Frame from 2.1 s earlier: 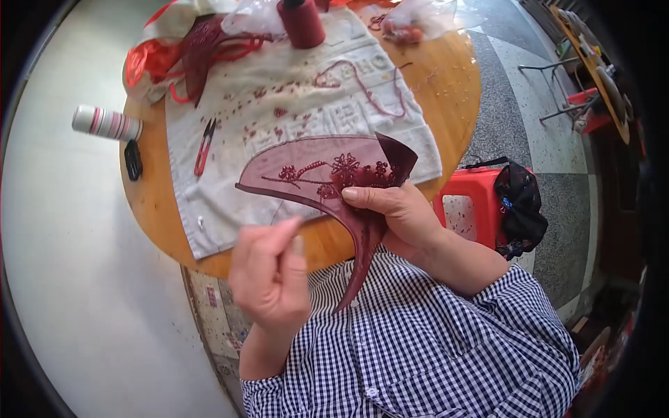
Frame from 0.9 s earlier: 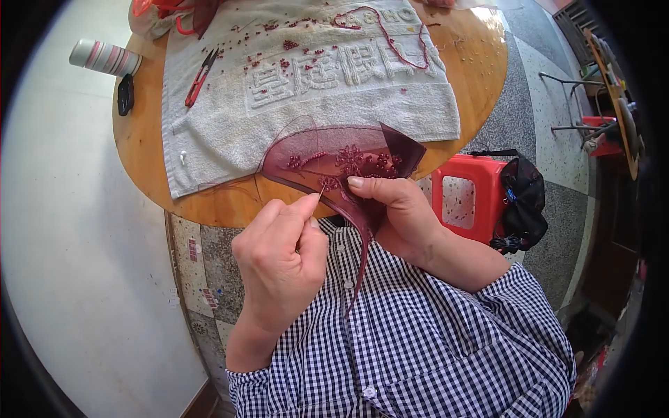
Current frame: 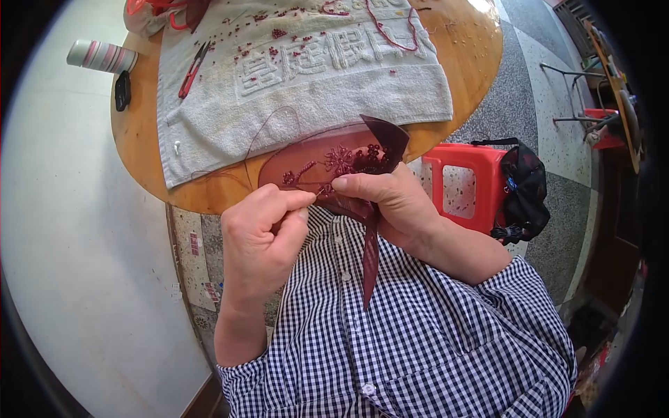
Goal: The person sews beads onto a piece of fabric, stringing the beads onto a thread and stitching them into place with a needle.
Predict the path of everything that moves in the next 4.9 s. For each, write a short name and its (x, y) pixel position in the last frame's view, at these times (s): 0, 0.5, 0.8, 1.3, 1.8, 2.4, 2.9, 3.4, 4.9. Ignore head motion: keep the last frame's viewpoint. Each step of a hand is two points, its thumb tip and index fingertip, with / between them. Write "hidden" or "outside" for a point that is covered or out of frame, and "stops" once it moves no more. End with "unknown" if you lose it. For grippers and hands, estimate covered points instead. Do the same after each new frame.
maroon beaded mesh fabric: (341, 165) (341, 168) (338, 170) (336, 172) (338, 174) (340, 178) (341, 181) (341, 185) hidden
needle with maroon thread: (318, 195) (321, 198) (319, 198) (319, 199) (320, 200) (322, 204) (323, 206) (326, 212) (331, 211)
left hand: (298, 215)/(311, 200) (305, 218)/(316, 204) (304, 218)/(316, 204) (306, 219)/(316, 205) (309, 218)/(318, 206) (312, 220)/(320, 209) (316, 222)/(320, 209) (318, 222)/(321, 214) (322, 227)/(330, 219)
right hand: (343, 187)/(334, 170) (341, 187)/(333, 175) (338, 189)/(330, 178) (338, 190)/(331, 185) (337, 190)/(331, 191) (338, 192)/(335, 196) (340, 196)/(336, 204) (341, 202)/(340, 209) unknown

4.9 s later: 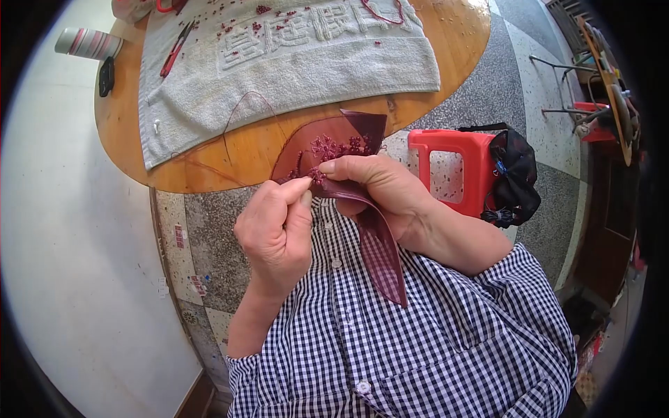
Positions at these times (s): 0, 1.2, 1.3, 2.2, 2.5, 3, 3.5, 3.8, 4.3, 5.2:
maroon beaded mesh fabric: hidden (348, 146) (342, 144) (343, 113) (373, 107) (314, 172) (320, 105) (349, 115) (592, 112) outside
needle with maroon thread: (313, 178) (347, 161) (340, 163) hidden (26, 294) (86, 238) (232, 160) (283, 152) (94, 285) (176, 51)
left hand: (303, 196)/(312, 186) (324, 182)/(322, 177) (326, 183)/(324, 178) (33, 320)/(27, 307) (62, 340)/(58, 332) (83, 295)/(82, 281) (230, 168)/(233, 181) (272, 163)/(273, 174) (93, 286)/(94, 289) (164, 67)/(169, 57)

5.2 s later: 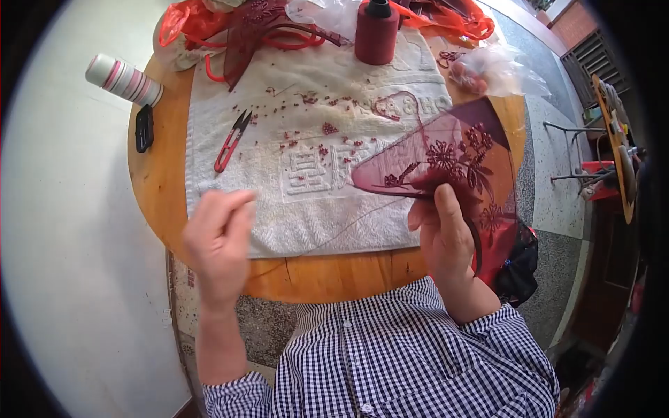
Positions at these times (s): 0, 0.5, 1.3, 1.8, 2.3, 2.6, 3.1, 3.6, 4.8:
maroon beaded mesh fabric: (465, 167) (463, 168) (464, 171) (468, 175) (474, 203) (475, 201) (474, 200) (476, 206) (470, 198)
needle with maroon thread: (256, 195) (306, 155) (279, 151) (295, 148) (329, 127) (321, 135) (326, 147) (322, 147) (308, 134)
left hand: (244, 210)/(250, 202) (295, 168)/(302, 161) (270, 166)/(275, 161) (288, 162)/(292, 155) (317, 150)/(324, 144) (310, 149)/(315, 145) (312, 156)/(319, 151) (310, 155)/(317, 150) (309, 140)/(313, 123)
right hand: (444, 187)/(426, 178) (440, 193)/(428, 171) (466, 196)/(451, 172) (456, 201)/(454, 169) (464, 227)/(466, 193) (462, 228)/(467, 195) (460, 230)/(469, 195) (451, 233)/(468, 201) (452, 216)/(455, 203)

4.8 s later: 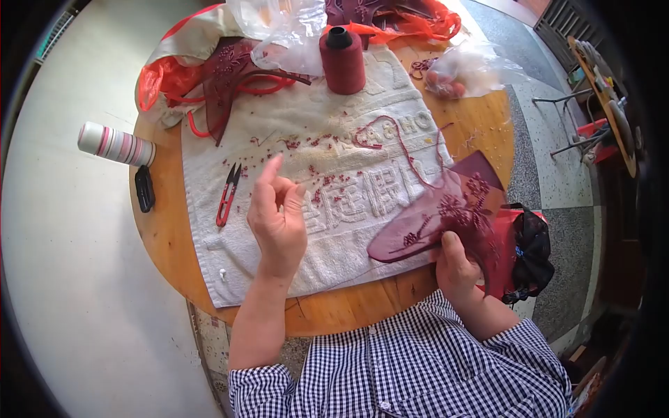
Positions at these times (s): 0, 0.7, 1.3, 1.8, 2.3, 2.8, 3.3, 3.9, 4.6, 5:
maroon beaded mesh fabric: (460, 214) (428, 314) (421, 306) (422, 297) (421, 301) (416, 304) (413, 303) (414, 307) (410, 310) (416, 312)
needle with maroon thread: (293, 184) (395, 358) (399, 331) (397, 326) (401, 328) (399, 330) (399, 336) stops
left hand: (296, 189)/(295, 174) (384, 370)/(389, 362) (387, 352)/(395, 338) (387, 347)/(394, 332) (395, 341)/(400, 330) (392, 343)/(397, 336) stops
right hand: (445, 236)/(445, 223) (420, 325)/(403, 337) (410, 325)/(395, 336) (406, 323)/(392, 333) (409, 323)/(396, 329) (413, 321)/(400, 328) (415, 319)/(406, 327) (418, 320)/(410, 328) stops

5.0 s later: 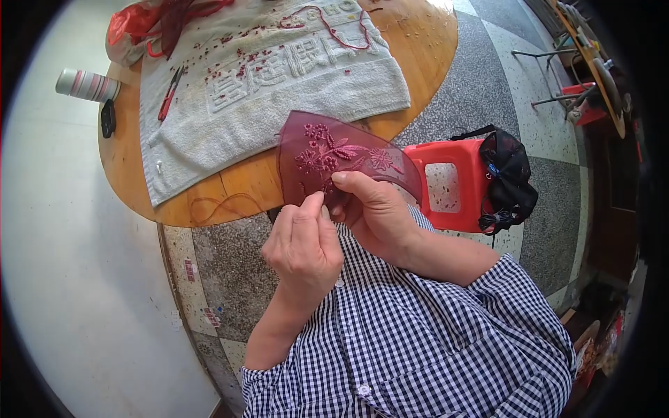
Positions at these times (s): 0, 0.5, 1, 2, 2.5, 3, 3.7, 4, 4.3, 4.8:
maroon beaded mesh fabric: (337, 157) (341, 162) (345, 161) (355, 160) (386, 145) (381, 172) (373, 211) (365, 213) (367, 198) (350, 189)
needle with maroon thread: (322, 195) (329, 198) (332, 196) (338, 201) hidden hidden (350, 268) (355, 247) (351, 239) (208, 238)

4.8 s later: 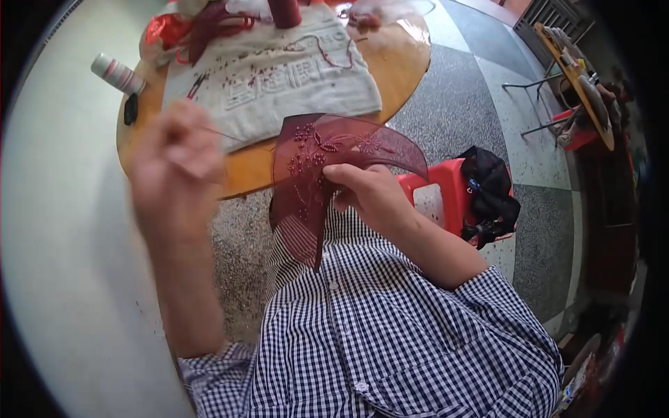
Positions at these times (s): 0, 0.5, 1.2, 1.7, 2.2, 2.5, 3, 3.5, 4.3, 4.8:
maroon beaded mesh fabric: (324, 157) (317, 161) (301, 141) (317, 121) (313, 130) (323, 144) (324, 162) (325, 167) (314, 166) (299, 185)
needle with maroon thread: (219, 133) (14, 170) (276, 157) (239, 193) (186, 205) (71, 261) (68, 313) (83, 306) (117, 278) (248, 216)
left hand: (172, 112)/(172, 117) (19, 189)/(20, 180) (257, 182)/(264, 179) (221, 214)/(230, 225) (137, 225)/(152, 219) (66, 265)/(67, 256) (64, 320)/(64, 317) (73, 313)/(74, 310) (114, 276)/(117, 275) (243, 219)/(252, 223)
right hand: (331, 174)/(322, 179) (329, 168)/(323, 179) (302, 163)/(297, 164) (320, 137)/(312, 143) (322, 139)/(318, 155) (336, 153)/(333, 164) (337, 170)/(339, 183) (339, 176)/(339, 193) (328, 178)/(323, 185) (318, 197)/(322, 204)

